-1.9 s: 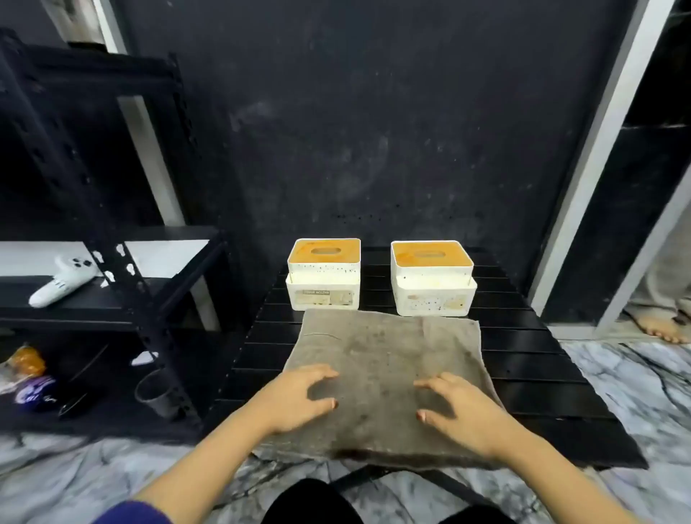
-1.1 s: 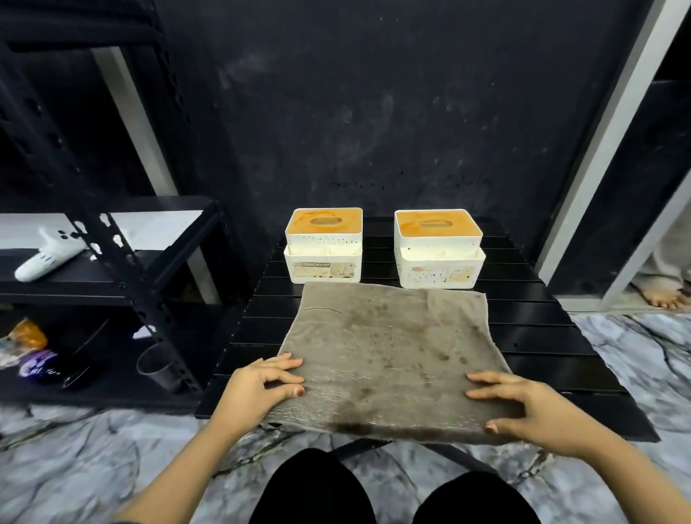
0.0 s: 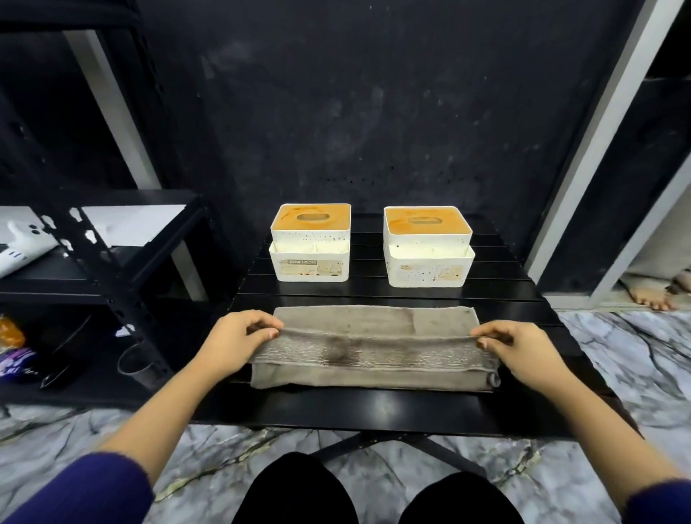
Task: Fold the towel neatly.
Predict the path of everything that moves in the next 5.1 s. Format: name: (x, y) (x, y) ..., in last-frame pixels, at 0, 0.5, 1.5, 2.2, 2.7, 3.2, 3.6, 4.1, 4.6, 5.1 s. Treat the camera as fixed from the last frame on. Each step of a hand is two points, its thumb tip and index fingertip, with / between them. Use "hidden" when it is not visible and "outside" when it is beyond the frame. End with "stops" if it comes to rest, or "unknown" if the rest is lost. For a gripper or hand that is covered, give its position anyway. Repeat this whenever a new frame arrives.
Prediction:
gray towel: (376, 348) (376, 342) (372, 341) (379, 355) (379, 348) (379, 347) (366, 346) (329, 345) stops
left hand: (276, 334)/(285, 329) (278, 341)/(282, 331) (261, 370)/(266, 364) (254, 335)/(265, 331) (276, 328)/(276, 317) (274, 363)/(274, 349) (278, 369)/(277, 354) (276, 368)/(275, 356) (276, 361)/(276, 356) (276, 350)/(263, 335)
right hand: (479, 344)/(471, 339) (478, 353)/(473, 343) (487, 377)/(481, 368) (496, 349)/(491, 349) (473, 335)/(473, 323) (489, 381)/(482, 360) (463, 337)/(454, 332) (333, 343)/(326, 340) (412, 355)/(407, 335) (416, 360)/(421, 333)

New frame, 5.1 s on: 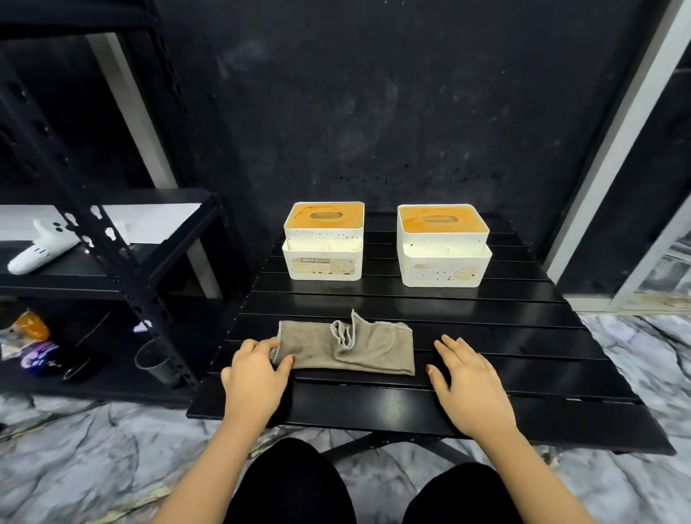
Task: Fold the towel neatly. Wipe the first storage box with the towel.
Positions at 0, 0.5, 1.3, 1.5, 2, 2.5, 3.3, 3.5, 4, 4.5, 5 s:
gray towel: (345, 345) (368, 342) (386, 339) (388, 344) (382, 343) (382, 351) (476, 378) (477, 378) (492, 384) stops
left hand: (289, 348)/(275, 333) (331, 327)/(338, 314) (411, 353)/(412, 325) (381, 339)/(382, 309) (335, 352)/(320, 321) (333, 352)/(319, 322) (333, 356)/(322, 325) (334, 356)/(322, 325) (335, 352)/(323, 319) (315, 256)/(303, 223) (319, 259)/(302, 227)
right hand: (430, 361)/(435, 334) (428, 361)/(434, 333) (431, 358)/(435, 334) (430, 361)/(434, 335) (354, 320)/(356, 291) (356, 352)/(361, 322) (453, 381)/(451, 349) (453, 380)/(452, 350) (419, 351)/(425, 312) (352, 257)/(357, 218) (352, 261)/(357, 227)

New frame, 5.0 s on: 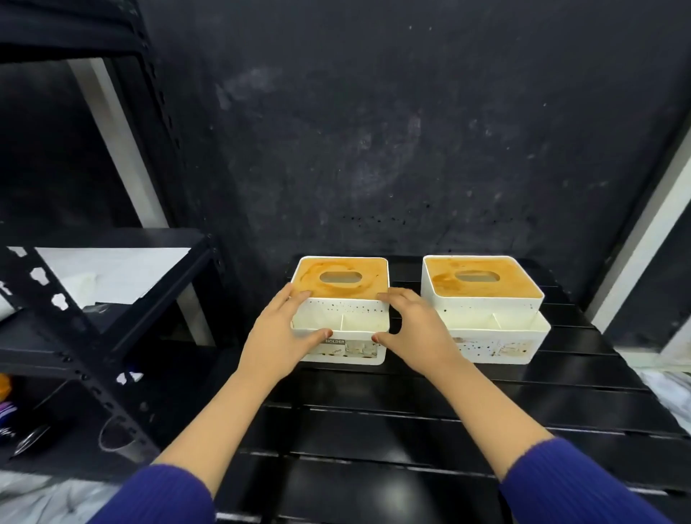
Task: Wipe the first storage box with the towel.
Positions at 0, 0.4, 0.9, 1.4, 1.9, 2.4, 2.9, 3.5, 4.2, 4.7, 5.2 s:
gray towel: outside outside outside outside outside (544, 521) outside (483, 474) (464, 506) (470, 512) outside
white storage box with wooden lid: (340, 309) (351, 368) (380, 452) (388, 467) (379, 455) (382, 460) (380, 449) (386, 425) (358, 454) (371, 454) (375, 451)
left hand: (329, 330)/(309, 286) (339, 407)/(316, 344) (364, 522)/(334, 423) outside/(345, 415) (499, 515)/(451, 394) outside/(449, 393) outside/(428, 383) outside/(386, 381) (430, 519)/(373, 421) (393, 516)/(346, 430) (388, 508)/(347, 425)
right hand: (372, 333)/(377, 287) (392, 409)/(396, 348) outside/(443, 444) outside/(467, 453) outside/(509, 463) outside/(511, 498) outside/(514, 509) (479, 488)/(465, 419) outside/(441, 456) outside/(444, 462) outside/(413, 502)

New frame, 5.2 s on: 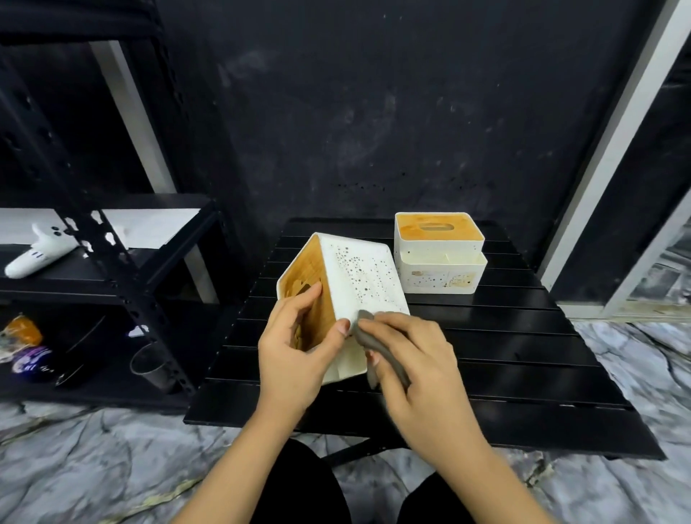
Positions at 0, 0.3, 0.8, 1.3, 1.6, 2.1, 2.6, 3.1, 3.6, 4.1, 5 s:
gray towel: (381, 349) (406, 349) (380, 331) (386, 319) (378, 321) (413, 335) (394, 321) (376, 324) (361, 320) (405, 320) (363, 313)
white storage box with wooden lid: (341, 306) (340, 308) (343, 305) (345, 305) (344, 304) (337, 309) (352, 316) (350, 314) (347, 313) (344, 313) (360, 322)
left hand: (345, 324)/(323, 284) (340, 324)/(319, 285) (350, 329)/(328, 280) (353, 331)/(331, 281) (348, 328)/(330, 282) (325, 307)/(303, 268) (343, 331)/(329, 281) (340, 332)/(328, 279) (333, 325)/(324, 278) (333, 320)/(308, 266) (343, 324)/(332, 280)
right hand: (375, 352)/(359, 317) (397, 351)/(382, 316) (366, 330)/(348, 301) (373, 315)/(359, 287) (366, 319)/(346, 293) (399, 326)/(387, 296) (385, 323)/(372, 288) (370, 325)/(358, 292) (353, 320)/(338, 291) (397, 322)/(389, 286) (362, 320)/(344, 284)

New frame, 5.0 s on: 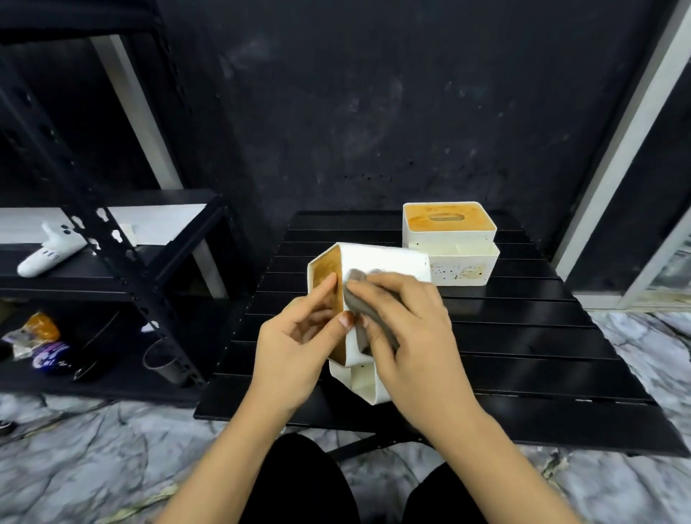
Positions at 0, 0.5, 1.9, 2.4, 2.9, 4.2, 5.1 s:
gray towel: (368, 310) (385, 289) (403, 338) (419, 285) (440, 329) (381, 318) (413, 354)
white storage box with wooden lid: (367, 318) (370, 319) (363, 311) (379, 325) (375, 327) (383, 342) (378, 323)
left hand: (349, 320)/(338, 274) (353, 320)/(344, 274) (341, 310)/(324, 275) (353, 331)/(337, 290) (352, 311)/(318, 253) (377, 348)/(349, 278) (382, 351)/(355, 286)
right hand: (369, 315)/(350, 279) (386, 287)/(367, 254) (398, 344)/(385, 307) (415, 279)/(406, 242) (426, 313)/(431, 278) (382, 319)/(360, 288) (405, 353)/(387, 319)

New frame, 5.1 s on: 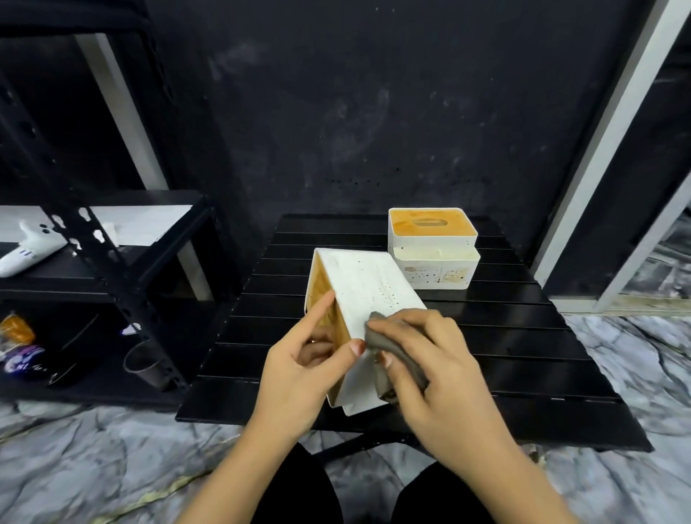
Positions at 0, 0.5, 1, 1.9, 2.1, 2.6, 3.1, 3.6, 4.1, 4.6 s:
gray towel: (393, 353) (425, 368) (439, 367) (402, 354) (386, 355) (428, 354) (402, 354) (382, 350) (398, 336) (416, 344)
white storage box with wooden lid: (360, 324) (365, 326) (356, 314) (351, 313) (354, 313) (347, 318) (349, 319) (353, 316) (356, 318) (359, 317)
left hand: (364, 351)/(338, 288) (379, 384)/(348, 303) (380, 386)/(356, 309) (372, 383)/(349, 307) (371, 387)/(351, 307) (364, 394)/(329, 297) (372, 399)/(343, 299) (375, 398)/(353, 299) (368, 402)/(349, 301) (357, 349)/(342, 283)
right hand: (385, 352)/(368, 319) (412, 356)/(392, 328) (425, 351)/(410, 321) (393, 348)/(370, 321) (378, 346)/(354, 315) (414, 342)/(402, 314) (384, 346)/(374, 309) (360, 342)/(350, 308) (377, 326)/(370, 295) (397, 335)/(394, 302)

